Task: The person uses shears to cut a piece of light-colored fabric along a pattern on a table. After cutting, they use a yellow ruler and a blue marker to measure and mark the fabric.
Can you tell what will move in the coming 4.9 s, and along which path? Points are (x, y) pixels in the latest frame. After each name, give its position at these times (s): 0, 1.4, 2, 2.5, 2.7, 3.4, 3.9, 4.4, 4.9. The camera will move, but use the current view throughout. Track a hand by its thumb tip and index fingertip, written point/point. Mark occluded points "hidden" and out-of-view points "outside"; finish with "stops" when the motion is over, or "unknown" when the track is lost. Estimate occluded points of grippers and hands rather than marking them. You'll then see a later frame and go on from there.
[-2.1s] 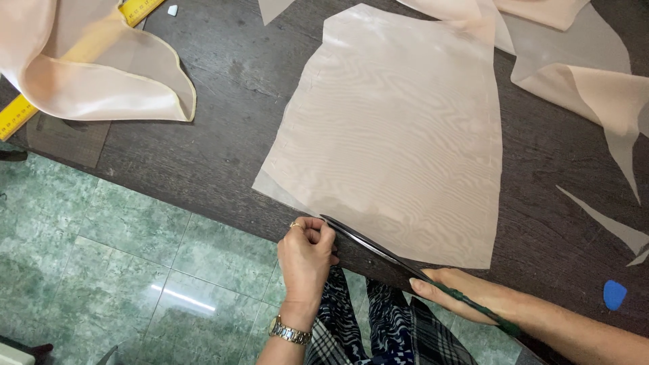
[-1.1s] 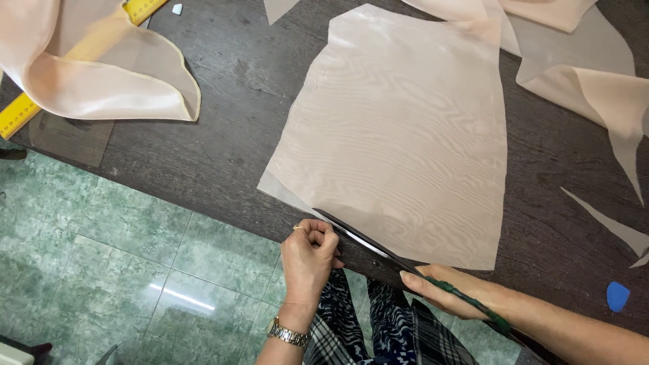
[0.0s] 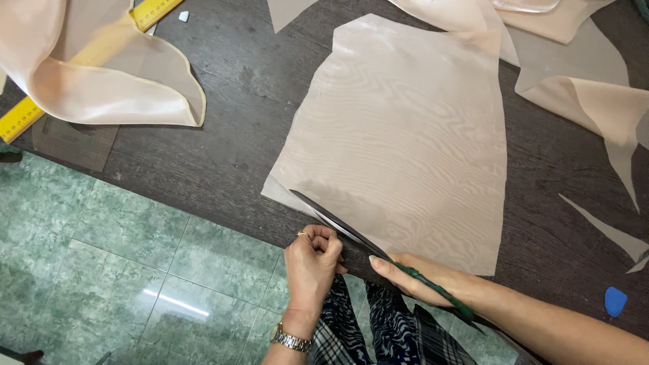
green-handled shears: (385, 258) (361, 244) (352, 235) (427, 230) (503, 256) (629, 279) (565, 235) (561, 233) (567, 229)
thin fabric trimming: hidden hidden hidden (301, 208) (345, 202) (558, 210) (614, 241) stops
left hand: (333, 242)/(336, 245) (335, 242)/(338, 249) (339, 238)/(336, 246) (328, 241)/(327, 249) (404, 222)/(409, 218) (576, 210)/(588, 202) (333, 131)/(334, 128) (254, 125)/(253, 122) (268, 114)/(262, 119)
right hand: (374, 260)/(368, 286) (354, 243)/(381, 275) (344, 235)/(367, 267) (418, 244)/(435, 268) (494, 271)/(493, 296) (606, 284)/(572, 286) (537, 258)/(566, 249) (535, 253)/(571, 243) (544, 251)/(577, 234)

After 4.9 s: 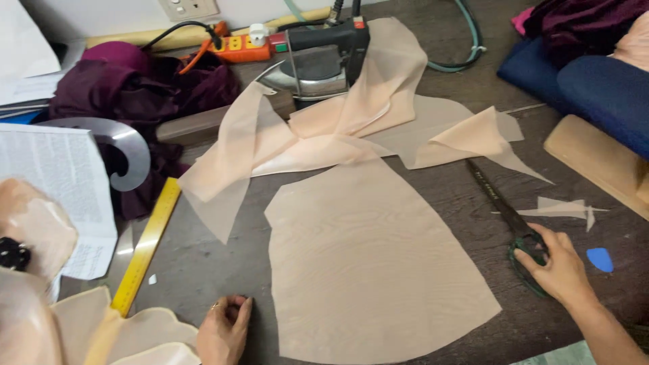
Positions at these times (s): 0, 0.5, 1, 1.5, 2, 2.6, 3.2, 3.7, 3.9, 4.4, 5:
yellow ruler: (132, 279) (132, 279) (132, 279) (132, 279) (132, 279) (132, 279) (132, 279) (132, 279) (132, 279) (132, 279) (143, 270)
blue tailor's chalk: (599, 260) (599, 260) (599, 260) (599, 260) (599, 260) (599, 260) (601, 257) (398, 257) (360, 267) (361, 247) (375, 243)
left hand: (249, 301)/(246, 306) (253, 304)/(251, 310) (259, 302)/(254, 313) (258, 294)/(252, 307) (256, 290)/(252, 304) (186, 294)/(184, 293) (237, 280)/(236, 278) (239, 282)/(237, 285) (242, 281)/(239, 284) (241, 282)/(239, 281) (149, 279)/(133, 270)
right hand: (520, 254)/(529, 224) (523, 252)/(533, 226) (433, 196)/(420, 184) (422, 112)/(415, 88) (434, 196)/(431, 199) (560, 230)/(550, 229) (592, 256)/(614, 265) (393, 263)/(400, 255) (362, 276)/(366, 266) (366, 254)/(371, 226) (381, 261)/(374, 236)

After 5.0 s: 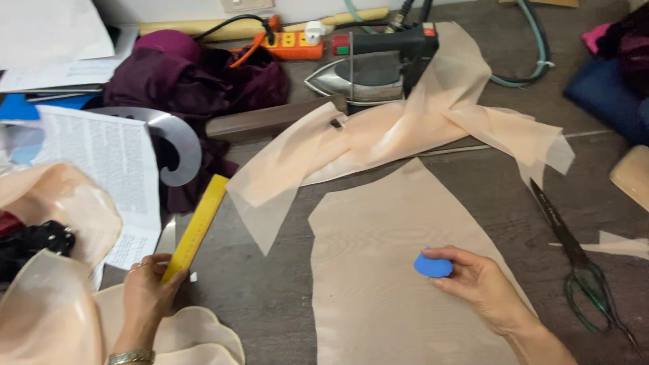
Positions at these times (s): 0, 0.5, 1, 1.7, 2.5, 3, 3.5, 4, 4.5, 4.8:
sheer fabric pattern panel: (406, 272) (406, 272) (406, 272) (406, 272) (406, 272) (406, 272) (410, 282) (411, 280) (364, 295) (360, 292)
yellow ruler: (180, 262) (160, 227) (207, 243) (413, 272) (426, 258) (498, 206) (481, 219) (483, 221) (469, 245) (408, 289)
blue tailor's chalk: (433, 266) (463, 272) (495, 281) (519, 352) (517, 321) (604, 240) (568, 258) (567, 263) (564, 285) (531, 335)
hemmed peach satin piece: (91, 322) (144, 324) (119, 329) stops
left hand: (186, 271)/(171, 261) (154, 246)/(148, 247) (152, 212)/(148, 212) (384, 256)/(378, 260) (389, 256)/(382, 253) outside (336, 356)/(326, 364) (340, 353)/(321, 355) outside (336, 326)/(324, 313)
right hand: (433, 282)/(427, 255) (459, 273)/(450, 275) (472, 282)/(463, 281) (479, 347)/(473, 345) (480, 322)/(475, 319) (547, 243)/(541, 244) (533, 244)/(528, 243) (537, 249)/(531, 246) (526, 273)/(521, 273) (491, 324)/(486, 322)

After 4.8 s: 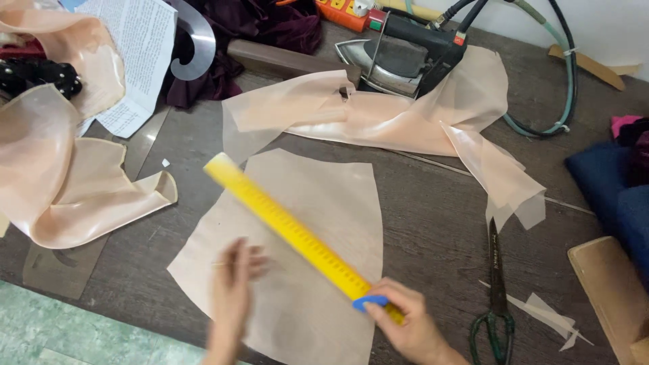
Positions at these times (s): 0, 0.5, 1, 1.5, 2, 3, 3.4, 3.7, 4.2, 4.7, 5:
sheer fabric pattern panel: (289, 259) (289, 259) (289, 259) (289, 259) (289, 259) (284, 239) stops
yellow ruler: (316, 251) (269, 242) (357, 220) (344, 219) (313, 228) stops
blue tailor's chalk: (370, 303) (405, 177) (377, 160) (381, 161) (384, 158) (391, 147) (389, 151) (389, 150) (390, 148) (381, 154) (380, 155)
left hand: (241, 253)/(240, 241) (280, 230)/(281, 242) (367, 229)/(347, 210) (355, 228)/(336, 208) (353, 201)/(345, 193) (370, 175)/(363, 176) (377, 176)/(363, 179) (363, 176)/(362, 180) (360, 176)/(359, 180) (356, 181)/(354, 183) (356, 175)/(356, 183)
right hand: (366, 306)/(364, 304) (404, 180)/(403, 178) (379, 158)/(379, 158) (384, 159)/(383, 161) (388, 155)/(386, 157) (394, 143)/(391, 148) (393, 146)/(389, 151) (393, 146)/(390, 150) (394, 144)/(392, 149) (384, 151)/(381, 153) (383, 152)/(381, 155)

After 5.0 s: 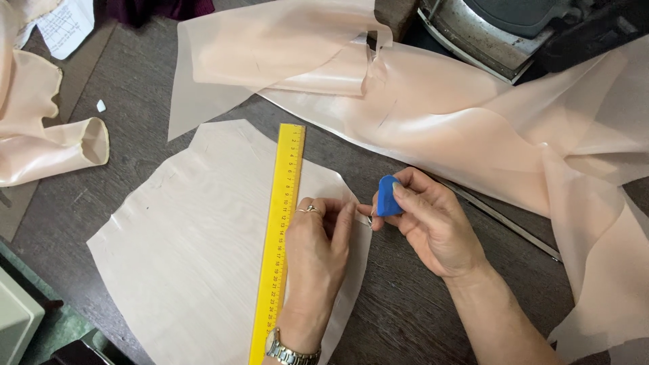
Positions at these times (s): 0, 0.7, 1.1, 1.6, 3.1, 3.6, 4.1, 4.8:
sheer fabric pattern panel: (233, 244) (234, 246) (234, 247) (234, 248) (247, 256) stops
yellow ruler: (276, 244) (276, 244) (276, 244) (276, 244) (280, 255) (266, 245) (334, 259) (314, 294)
left hand: (347, 205)/(347, 213) (349, 199)/(348, 208) (346, 195)/(350, 205) (346, 193)/(349, 203) (291, 252)/(265, 233) (253, 222)/(238, 195) (304, 175)/(315, 184) (326, 197)/(330, 198)
right hand: (396, 193)/(392, 195) (391, 199)/(390, 189) (392, 202)/(389, 190) (388, 200)/(386, 186) (389, 197)/(391, 190) (387, 196)/(388, 182) (386, 190)/(388, 175) (385, 193)/(392, 182)

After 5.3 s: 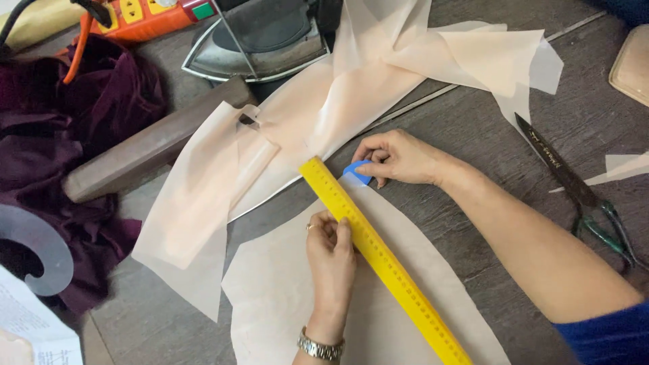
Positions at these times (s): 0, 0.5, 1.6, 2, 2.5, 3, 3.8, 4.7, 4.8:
yellow ruler: (388, 266) (431, 269) (450, 260) (451, 263) stops
blue tailor's chalk: (358, 172) (359, 173) (366, 173) (366, 173) (365, 173) (365, 172) (359, 173) (372, 182) (372, 182)
left hand: (343, 220)/(344, 220) (366, 228)/(360, 236) (378, 223)/(376, 232) stops
right hand: (358, 173)/(356, 168) (356, 173)/(357, 170) (361, 171)/(362, 171) (362, 171)/(362, 170) (362, 171)/(362, 170) (362, 170)/(363, 171) (356, 170)/(357, 172) (368, 181)/(370, 183) (367, 181)/(370, 183)

